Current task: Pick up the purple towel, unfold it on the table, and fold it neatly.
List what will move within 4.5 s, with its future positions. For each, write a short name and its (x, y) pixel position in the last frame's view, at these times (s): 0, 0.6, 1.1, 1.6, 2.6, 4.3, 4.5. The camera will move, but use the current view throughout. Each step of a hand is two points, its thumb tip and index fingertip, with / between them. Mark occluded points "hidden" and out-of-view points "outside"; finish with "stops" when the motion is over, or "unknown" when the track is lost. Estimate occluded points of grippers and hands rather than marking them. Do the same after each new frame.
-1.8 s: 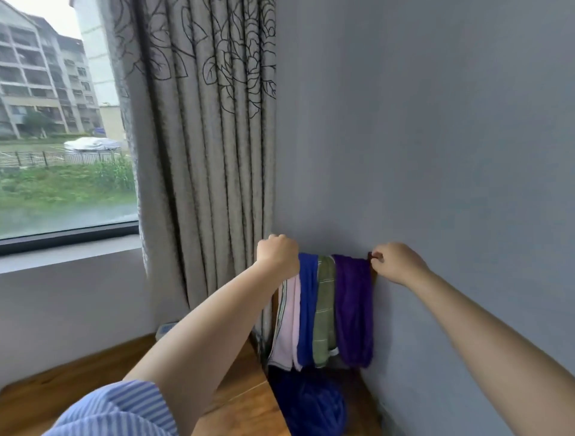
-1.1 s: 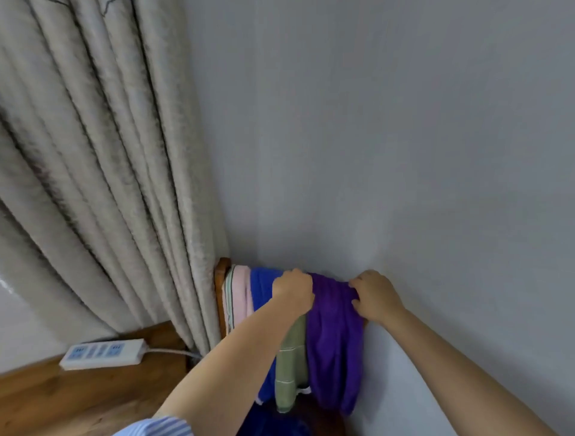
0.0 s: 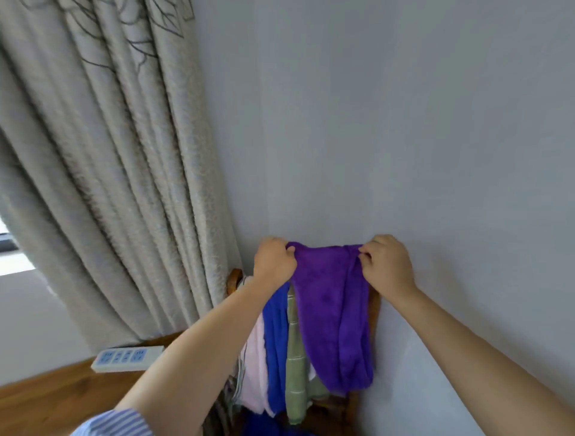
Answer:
purple towel: (334, 315) outside outside outside outside outside outside
left hand: (288, 245)/(281, 253) outside outside outside outside unknown
right hand: (370, 273)/(366, 266) (43, 362)/(55, 354) outside outside outside outside outside

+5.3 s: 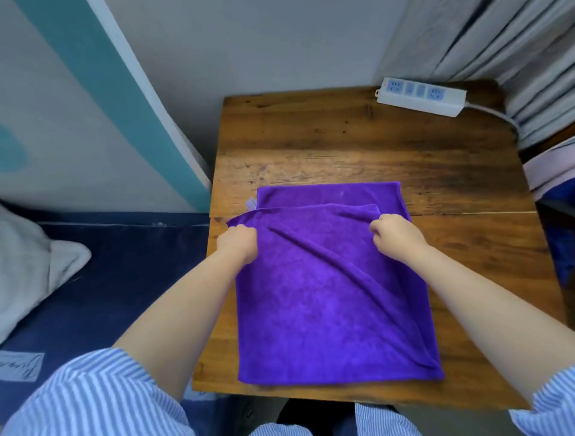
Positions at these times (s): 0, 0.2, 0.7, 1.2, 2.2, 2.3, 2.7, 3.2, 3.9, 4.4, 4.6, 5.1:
purple towel: (331, 286) (334, 280) (334, 277) (339, 279) (340, 268) (340, 271) (341, 291) (365, 226) (341, 276) (327, 99) (339, 132) (333, 237)
left hand: (246, 239)/(248, 236) (240, 222)/(240, 214) (249, 224)/(254, 233) (268, 193)/(269, 197) (264, 186)/(264, 191) (261, 186)/(259, 190) (239, 199)/(233, 197) (122, 148)/(143, 142) (88, 135)/(128, 134) (111, 52)/(128, 43) (180, 150)/(201, 132) (243, 304)/(252, 297)
right hand: (379, 229)/(375, 229) (370, 213)/(363, 194) (375, 229)/(380, 223) (422, 197)/(415, 195) (416, 193)/(415, 194) (418, 193)/(419, 194) (455, 198)/(448, 203) outside outside (574, 17)/outside (497, 140)/(478, 130) (444, 316)/(436, 312)

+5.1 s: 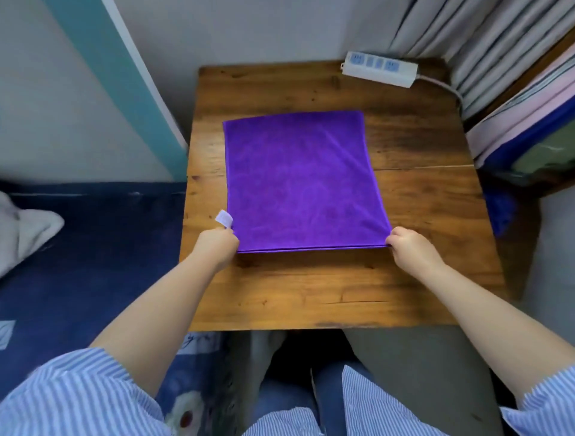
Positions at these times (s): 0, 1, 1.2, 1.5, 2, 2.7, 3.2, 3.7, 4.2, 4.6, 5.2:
purple towel: (302, 183) (302, 200) (302, 202) (303, 201) (304, 200) (306, 202) (305, 207) (306, 204) (307, 215) (307, 235) (307, 239)
left hand: (220, 245)/(228, 242) (281, 213)/(274, 194) (282, 195)/(271, 175) (279, 199)/(266, 181) (281, 197)/(268, 180) (280, 171)/(273, 161) (270, 144)/(264, 131) (240, 136)/(242, 130) (222, 161)/(222, 161) (227, 238)/(222, 241) (213, 287)/(221, 283)
right hand: (398, 247)/(392, 247) (316, 212)/(317, 191) (314, 197)/(314, 176) (334, 192)/(337, 169) (370, 134)/(376, 136) (307, 162)/(306, 145) (355, 137)/(360, 121) (364, 130)/(359, 126) (389, 149)/(383, 144) (407, 232)/(396, 224) (408, 274)/(398, 272)

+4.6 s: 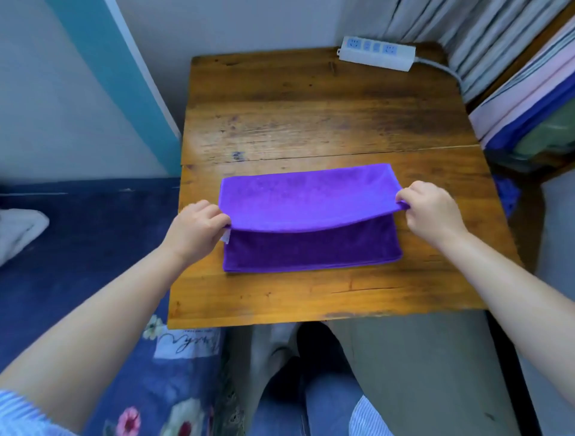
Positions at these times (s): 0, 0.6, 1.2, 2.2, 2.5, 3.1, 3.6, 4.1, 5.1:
purple towel: (312, 217) (311, 224) (310, 230) (309, 233) (312, 233) (309, 229) (312, 230) (310, 232) (286, 228)
left hand: (226, 222)/(219, 227) (210, 281)/(220, 274) (211, 278)/(223, 278) (276, 218)/(269, 196) (264, 211)/(249, 191) (274, 261)/(258, 236) (305, 244)/(290, 215) (324, 256)/(312, 227) (236, 264)/(232, 253)
right hand: (418, 210)/(406, 203) (420, 257)/(409, 255) (411, 268)/(403, 267) (311, 217)/(309, 192) (362, 198)/(370, 178) (375, 251)/(387, 229) (378, 262)/(406, 244) (387, 249)/(406, 247) (316, 227)/(321, 216)

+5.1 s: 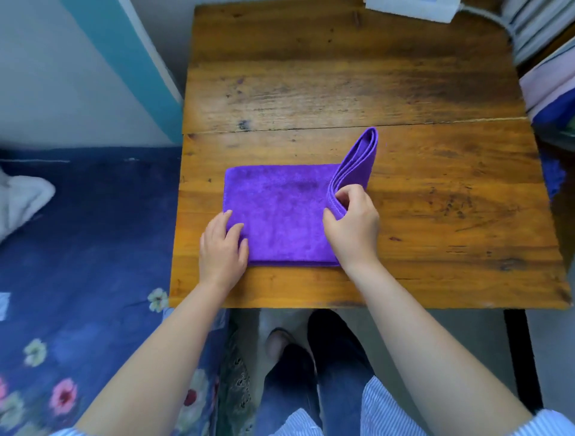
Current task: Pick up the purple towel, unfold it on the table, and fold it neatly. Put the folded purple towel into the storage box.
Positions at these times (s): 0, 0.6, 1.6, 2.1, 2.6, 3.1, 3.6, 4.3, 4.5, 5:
purple towel: (296, 209) (269, 213) (269, 212) (270, 214) (274, 211) (274, 212) (270, 210) (275, 202) (279, 205) (140, 360)
left hand: (242, 244)/(238, 232) (203, 253)/(215, 246) (233, 236)/(226, 232) (230, 248)/(214, 220) (252, 219)/(239, 192) (251, 221)/(239, 194) (257, 263)/(258, 248) (244, 275)/(250, 249) (247, 251)/(247, 234) (76, 396)/(68, 381)
right hand: (330, 209)/(336, 198) (235, 244)/(235, 230) (247, 162)/(242, 164) (241, 163)/(241, 147) (277, 188)/(269, 163) (336, 209)/(323, 183) (317, 255)/(304, 237) (315, 220)/(313, 221) (320, 219)/(300, 205) (143, 309)/(137, 295)

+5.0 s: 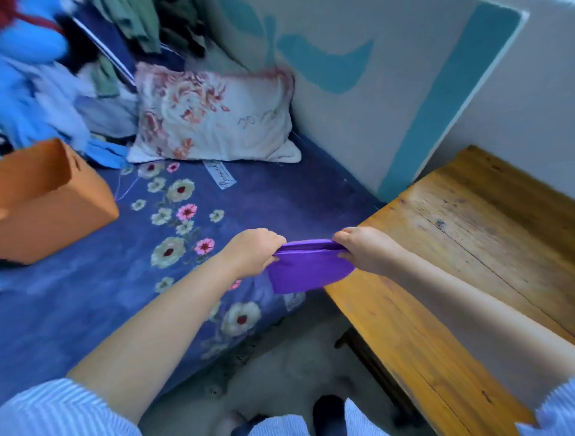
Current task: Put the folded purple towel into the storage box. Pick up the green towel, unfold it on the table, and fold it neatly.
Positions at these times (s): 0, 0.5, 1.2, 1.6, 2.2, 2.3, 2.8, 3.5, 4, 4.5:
purple towel: (308, 266) (2, 316) outside outside (69, 204) (74, 205) (73, 203) (82, 206) (60, 195) (60, 195)
left hand: (280, 251)/(279, 243) outside outside outside (43, 200)/(45, 206) (50, 200)/(51, 205) (55, 197)/(52, 198) (76, 206)/(68, 197) outside outside
right hand: (336, 249)/(334, 242) (53, 267)/(59, 257) outside outside (81, 183)/(90, 183) (86, 186)/(95, 183) (83, 183)/(90, 176) (86, 196)/(92, 186) (16, 149)/(18, 147) outside

